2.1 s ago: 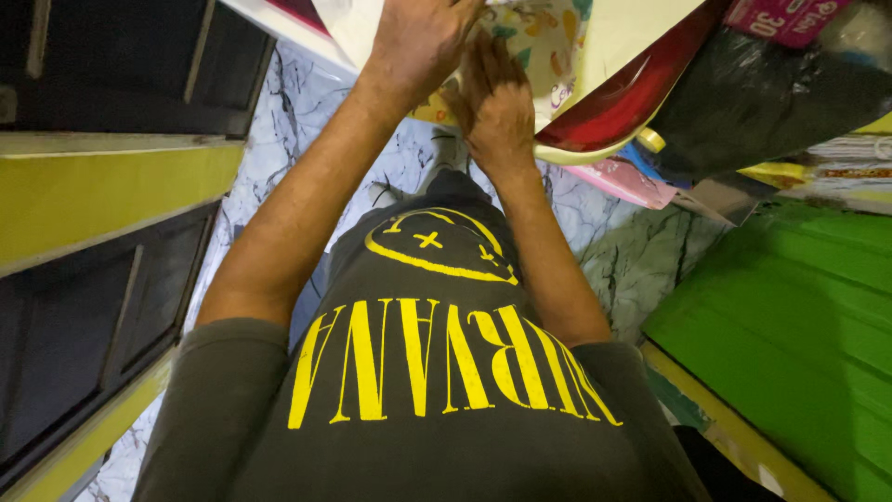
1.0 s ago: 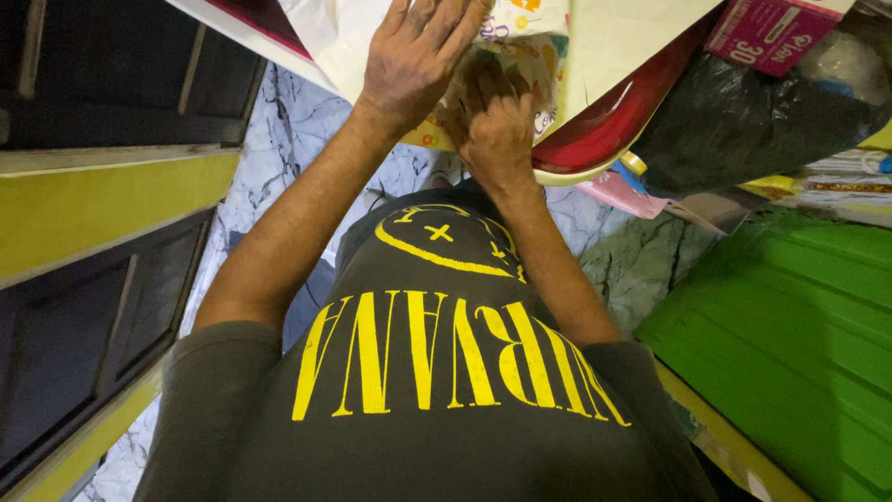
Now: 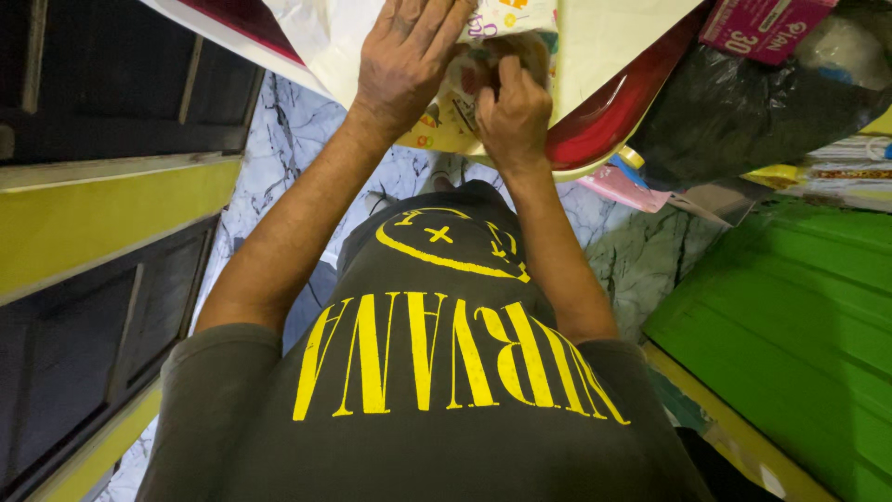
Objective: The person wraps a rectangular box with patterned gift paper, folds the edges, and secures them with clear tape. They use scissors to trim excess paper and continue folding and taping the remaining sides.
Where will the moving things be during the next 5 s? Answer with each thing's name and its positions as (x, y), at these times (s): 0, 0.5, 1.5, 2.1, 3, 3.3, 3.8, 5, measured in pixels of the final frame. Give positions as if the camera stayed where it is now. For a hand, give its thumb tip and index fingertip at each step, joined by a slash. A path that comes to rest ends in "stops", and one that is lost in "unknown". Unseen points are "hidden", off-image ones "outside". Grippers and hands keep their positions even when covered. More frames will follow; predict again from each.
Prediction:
box wrapped in patterned gift paper: (507, 22) (510, 21) (512, 24) (510, 28) (489, 19) (466, 17) (466, 17) (463, 24)
left hand: (456, 49)/outside (456, 48)/outside (457, 56)/outside (436, 66)/(463, 5) (447, 41)/outside (444, 51)/outside (435, 72)/(412, 26) (436, 76)/(426, 89)
right hand: (493, 76)/(497, 58) (480, 64)/(496, 59) (426, 121)/(445, 74) (447, 115)/(463, 77) (480, 77)/(497, 21) (491, 45)/outside (499, 32)/outside (494, 35)/outside

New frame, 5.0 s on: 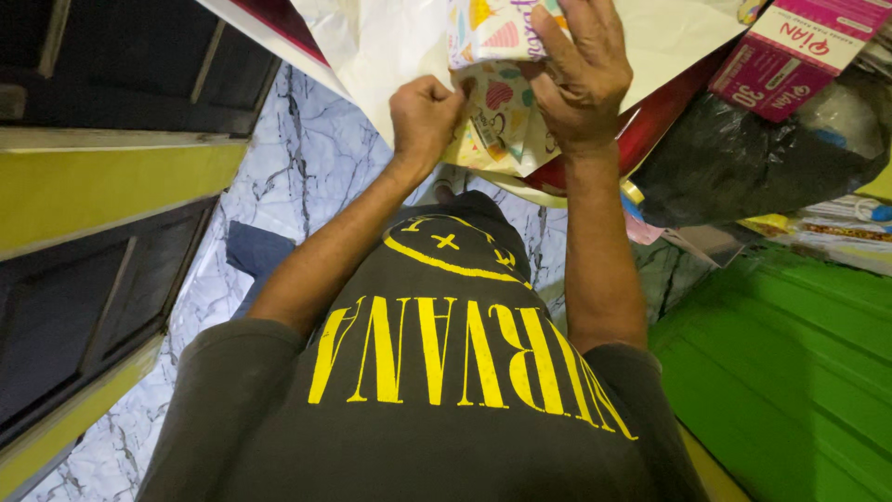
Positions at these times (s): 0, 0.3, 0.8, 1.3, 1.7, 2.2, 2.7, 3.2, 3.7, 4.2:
box wrapped in patterned gift paper: (496, 42) (492, 44) (513, 54) (522, 50) (524, 50) (539, 47) (537, 53) (536, 52) (533, 49) (529, 48)
left hand: (461, 89)/(451, 99) (472, 83)/(439, 51) (486, 58)/(536, 9) (488, 64)/(536, 22) (486, 58)/(534, 21) (485, 66)/(524, 23) (487, 68)/(524, 27) (485, 72)/(526, 27) (478, 67)/(520, 22) (473, 64)/(520, 22)
right hand: (528, 56)/(535, 14) (520, 60)/(513, 15) (524, 49)/(535, 17) (512, 51)/(552, 16) (517, 58)/(550, 18) (445, 145)/(468, 93) (475, 160)/(494, 120) (526, 137)/(563, 114) (537, 88)/(546, 79) (505, 108)/(527, 85)

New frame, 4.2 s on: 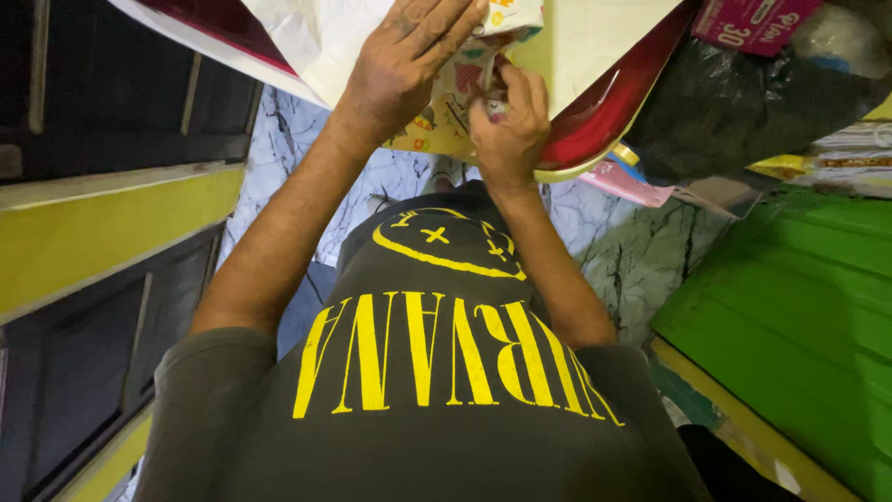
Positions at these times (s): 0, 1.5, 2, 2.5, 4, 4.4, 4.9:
box wrapped in patterned gift paper: (495, 28) (492, 37) (495, 29) (487, 29) (479, 3) (482, 9) (493, 4)
left hand: (440, 53)/(478, 2) (439, 51)/(477, 7) (440, 52)/(476, 5) (435, 50)/(476, 6) (507, 75)/(473, 45) (536, 71)/(530, 36) (535, 55)/(541, 48)
right hand: (481, 94)/(499, 67) (474, 124)/(487, 99) (468, 98)/(502, 90) (522, 60)/(512, 10) (517, 11)/outside outside outside

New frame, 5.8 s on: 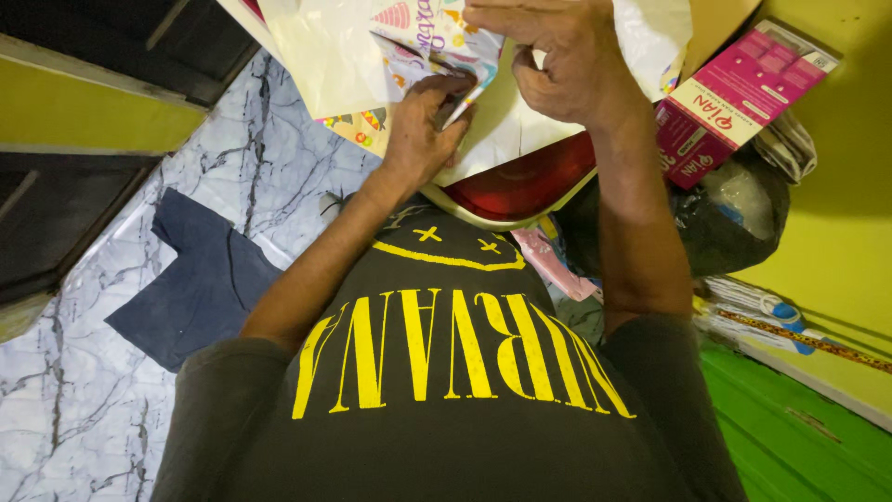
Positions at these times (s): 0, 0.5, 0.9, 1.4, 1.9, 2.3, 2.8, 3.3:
left hand: (467, 115)/(468, 87) (458, 120)/(461, 107) (456, 124)/(457, 117) (457, 122)/(460, 116) (458, 113)/(456, 116) (462, 108)/(455, 112) (460, 125)/(460, 119) (466, 127)/(474, 112)
right hand: (533, 49)/(485, 16) (504, 99)/(492, 90) (497, 99)/(527, 31) (496, 87)/(498, 46) (492, 106)/(516, 36) (479, 105)/(473, 82) (500, 109)/(501, 37) (443, 94)/(444, 47)

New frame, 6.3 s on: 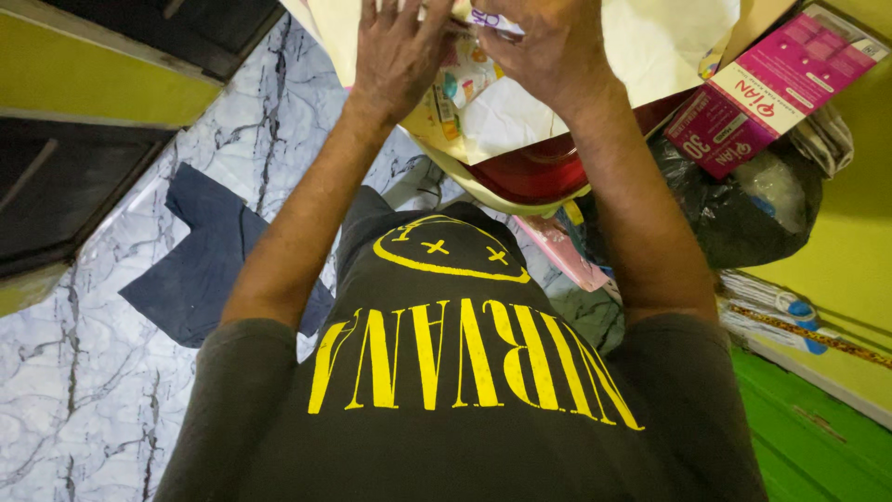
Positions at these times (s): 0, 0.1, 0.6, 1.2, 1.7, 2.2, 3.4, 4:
box wrapped in patterned gift paper: (471, 25) (477, 26) (502, 29) (502, 42) (494, 44) (495, 42) (488, 23) (480, 15)
right hand: (487, 31)/(487, 11) (490, 34)/(487, 12) (552, 75)/(572, 49) (507, 64)/(524, 66) (503, 62)/(529, 61) (506, 75)/(532, 56) (488, 103)/(539, 57) (475, 102)/(522, 60)

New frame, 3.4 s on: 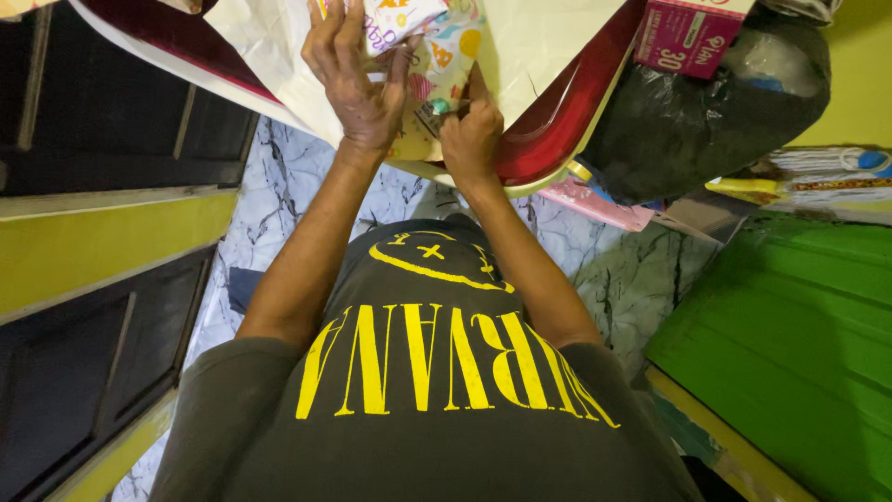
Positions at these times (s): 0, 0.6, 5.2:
box wrapped in patterned gift paper: (415, 28) (406, 24) (425, 12)
left hand: (405, 48)/(354, 3) (405, 42)/(344, 3) (392, 42)/outside
right hand: (449, 97)/(474, 35) (437, 102)/(463, 45) (429, 20)/outside

